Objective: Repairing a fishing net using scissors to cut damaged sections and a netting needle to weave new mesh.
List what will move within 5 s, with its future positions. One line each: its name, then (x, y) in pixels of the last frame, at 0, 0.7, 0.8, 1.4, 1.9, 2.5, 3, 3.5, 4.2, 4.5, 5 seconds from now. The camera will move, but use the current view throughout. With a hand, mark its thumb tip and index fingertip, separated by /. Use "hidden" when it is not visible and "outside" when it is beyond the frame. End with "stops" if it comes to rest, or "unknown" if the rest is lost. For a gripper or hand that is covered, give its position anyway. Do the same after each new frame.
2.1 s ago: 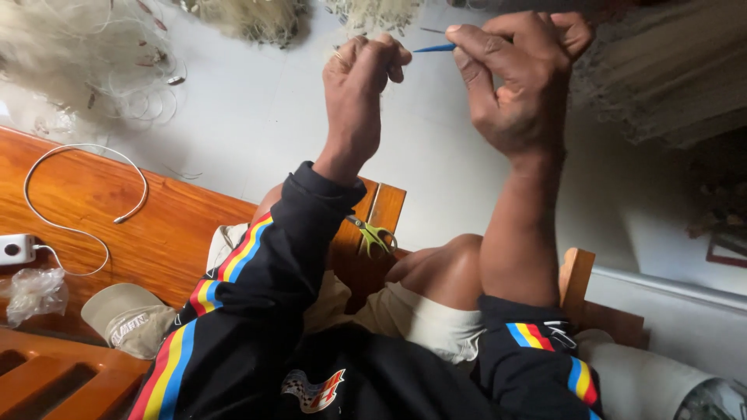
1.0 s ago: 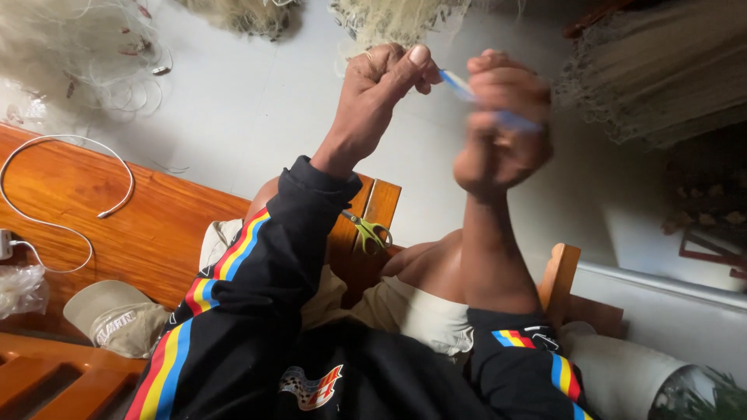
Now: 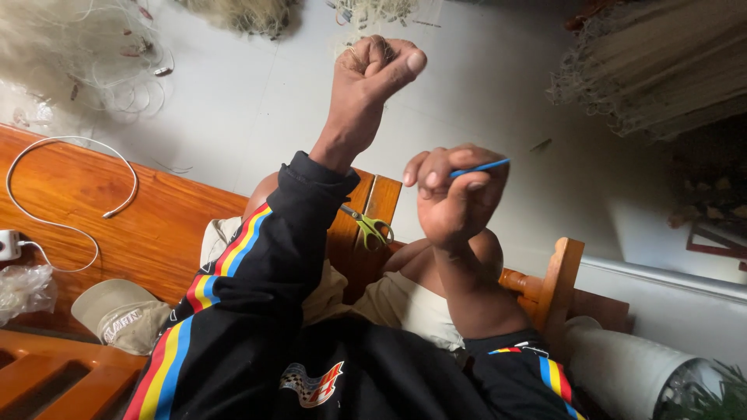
blue netting needle: (473, 169) (532, 107) (467, 123) (453, 131) (409, 106) (354, 75) (348, 73) (334, 74) (367, 86) (374, 89) (377, 90)
green-handled scissors: (365, 224) (365, 224) (365, 224) (365, 224) (365, 224) (365, 224) (358, 219) (366, 213) (454, 83) (445, 89) (447, 89)
translucent fishing net with weights: (373, 14) (381, 19) (383, 22) (396, 17) (398, 9) outside outside outside outside stops
left hand: (419, 60)/(368, 79) (416, 58)/(373, 84) (423, 65)/(369, 82) (413, 62)/(369, 86) (405, 104)/(373, 93) (319, 14)/(347, 26) (317, 12)/(321, 36) (307, 15)/(313, 36) (343, 35)/(352, 53) (354, 40)/(365, 56) (362, 46)/(370, 62)
right hand: (477, 180)/(459, 165) (511, 114)/(513, 103) (454, 121)/(453, 111) (430, 128)/(417, 125) (421, 106)/(434, 79) (409, 143)/(413, 148) (377, 230)/(377, 228) (383, 221)/(380, 220) (443, 106)/(467, 66) (435, 104)/(457, 68) (439, 104)/(455, 68)

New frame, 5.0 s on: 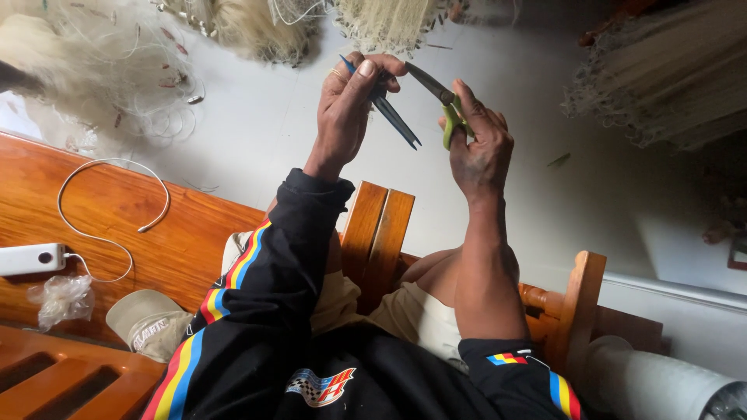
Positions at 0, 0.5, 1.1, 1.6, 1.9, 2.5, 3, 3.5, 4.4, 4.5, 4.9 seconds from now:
blue netting needle: (383, 104) (338, 90) (356, 77) (392, 88) (433, 76) (449, 68) (450, 69) (415, 92) (461, 86) (488, 72) (640, 89)
green-handled scissors: (448, 102) (401, 195) (385, 229) stops
translucent fishing net with weights: (388, 26) (379, 19) (373, 18) (396, 20) (407, 30) (410, 42) (401, 39) (383, 35) (394, 32) (397, 33) (401, 33)
left hand: (369, 65)/(377, 80) (304, 39)/(325, 45) (320, 40)/(331, 47) (387, 68)/(397, 62) (399, 79)/(402, 74) (444, 120)/(435, 110) (406, 85)/(409, 86) (377, 68)/(379, 75) (386, 74)/(385, 79) (386, 73)/(384, 78) (365, 63)/(363, 68)
right hand: (445, 117)/(458, 84) (421, 209)/(412, 197) (396, 218)/(394, 210) (416, 97)/(405, 99) (446, 92)/(438, 91) (460, 88)/(452, 85) (463, 92)/(456, 91) (439, 106)/(431, 104) (471, 99)/(461, 98) (491, 91)/(476, 91) (630, 103)/(616, 87)

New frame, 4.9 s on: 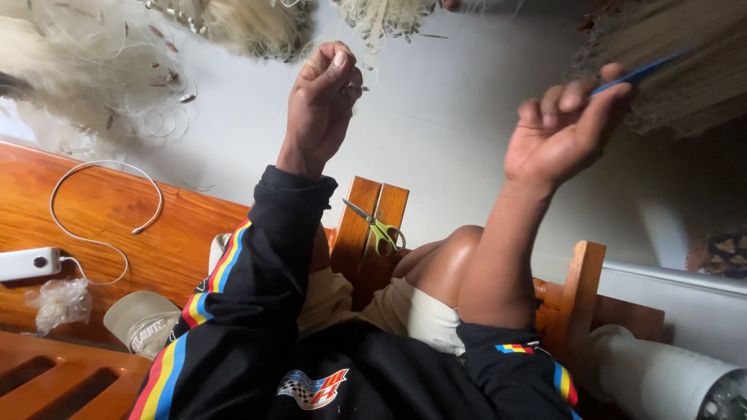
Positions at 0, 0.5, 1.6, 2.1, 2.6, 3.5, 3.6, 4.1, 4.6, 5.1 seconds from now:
blue netting needle: (630, 76) (525, 58) (558, 61) (560, 69) (552, 69) (509, 76) (497, 77) (532, 63) (526, 52) (602, 41)
translucent fishing net with weights: (381, 23) (381, 18) (459, 68) (457, 78) (451, 75) (395, 37) (388, 33) (381, 34) (377, 39) (386, 33)
left hand: (345, 56)/(343, 62) (342, 69)/(344, 68) (400, 89)/(401, 94) (393, 85)/(395, 91) (390, 85)/(394, 90) (396, 87)/(399, 90) (384, 84)/(391, 88) (411, 109)/(397, 109) (456, 149)/(426, 122) (419, 105)/(393, 105)
right hand: (620, 91)/(605, 74) (499, 71)/(490, 74) (512, 76)/(520, 59) (516, 78)/(525, 62) (508, 80)/(515, 63) (470, 87)/(480, 69) (457, 89)/(469, 71) (547, 70)/(502, 49) (547, 45)/(509, 31) (585, 52)/(580, 24)

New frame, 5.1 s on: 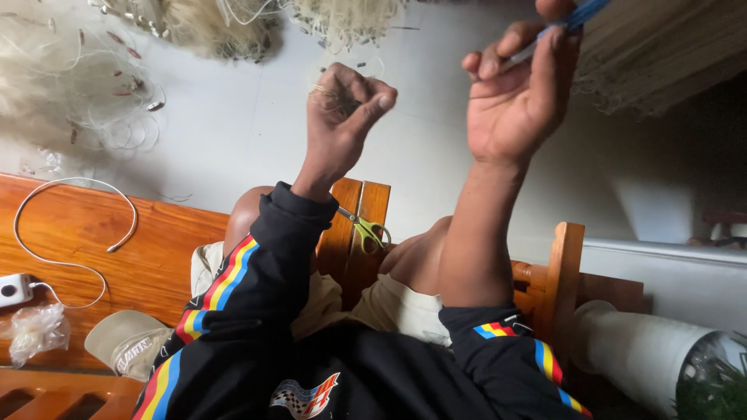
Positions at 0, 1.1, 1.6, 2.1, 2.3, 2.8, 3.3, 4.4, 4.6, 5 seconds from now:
blue netting needle: (563, 26) (559, 56) (452, 69) (436, 86) (442, 86) (431, 85) (426, 86) (431, 106) (428, 108) (451, 92)
translucent fishing net with weights: (348, 29) (336, 27) (327, 31) (328, 40) (329, 46) (333, 46) (330, 51) (315, 54) (319, 56) (325, 53)
left hand: (388, 101)/(362, 102) (374, 87)/(350, 97) (374, 93)/(347, 103) (369, 103)/(353, 110) (358, 114)/(343, 127) (351, 111)/(329, 129) (364, 109)/(333, 121) (370, 104)/(331, 127) (376, 108)/(339, 130) (365, 109)/(341, 128)
right hand: (547, 37)/(541, 10) (538, 76)/(532, 52) (425, 92)/(428, 73) (404, 100)/(401, 102) (410, 103)/(407, 104) (404, 98)/(404, 104) (399, 100)/(399, 106) (397, 109)/(402, 85) (391, 104)/(391, 101) (408, 95)/(406, 99)

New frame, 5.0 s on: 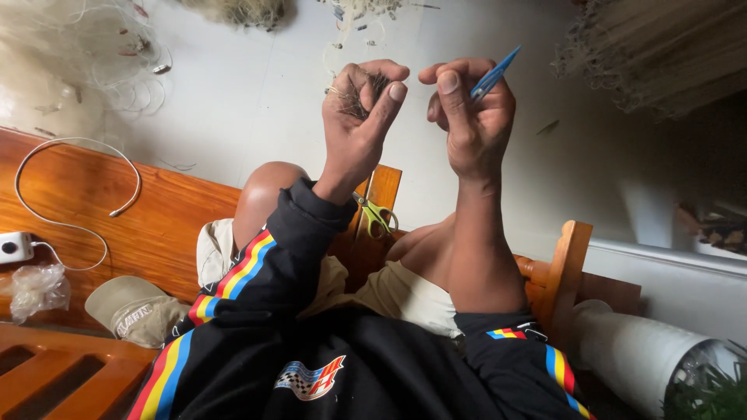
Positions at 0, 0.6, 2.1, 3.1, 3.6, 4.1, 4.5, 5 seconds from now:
blue netting needle: (491, 77) (478, 78) (413, 86) (391, 37) (382, 44) (364, 245) (427, 126) (560, 177)
translucent fishing net with weights: (360, 23) (365, 29) (349, 17) (354, 10) (346, 13) (334, 21) (330, 28) (339, 44)
left hand: (396, 88)/(368, 106) (397, 82)/(361, 103) (391, 85)/(348, 99) (399, 56)/(394, 54) (385, 55)/(384, 64) (392, 58)/(356, 92) (409, 88)/(361, 105) (414, 101)/(369, 113)
right hand: (444, 76)/(440, 81) (431, 77)/(420, 83) (425, 82)/(417, 96) (395, 49)/(393, 30) (377, 65)/(385, 21) (364, 239)/(354, 211) (435, 138)/(445, 121) (543, 192)/(540, 144)

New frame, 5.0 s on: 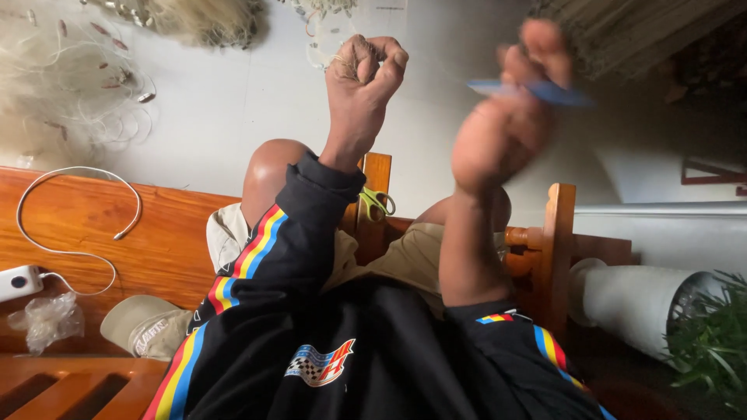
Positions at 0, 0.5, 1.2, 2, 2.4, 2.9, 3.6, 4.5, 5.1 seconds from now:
blue netting needle: (529, 91) (475, 153) (441, 151) (547, 21) (571, 38) (501, 55) (449, 50) (448, 55) (446, 61)
translucent fishing net with weights: (327, 19) (337, 40) (349, 42) (324, 46) (310, 48) (316, 49) (317, 49) (314, 55) (312, 57)
left hand: (398, 62)/(360, 78) (401, 65)/(363, 82) (404, 72)/(369, 91) (396, 69)/(357, 86) (386, 61)/(348, 86) (392, 65)/(351, 87) (372, 68)/(352, 93) (375, 66)/(341, 88) (373, 68)/(337, 93)
right hand: (517, 105)/(509, 68) (458, 163)/(441, 165) (426, 150)/(425, 173) (517, 13)/(512, 60) (544, 39)/(536, 81) (461, 68)/(475, 28) (411, 58)/(413, 66) (397, 64)/(396, 64) (393, 66)/(393, 69)

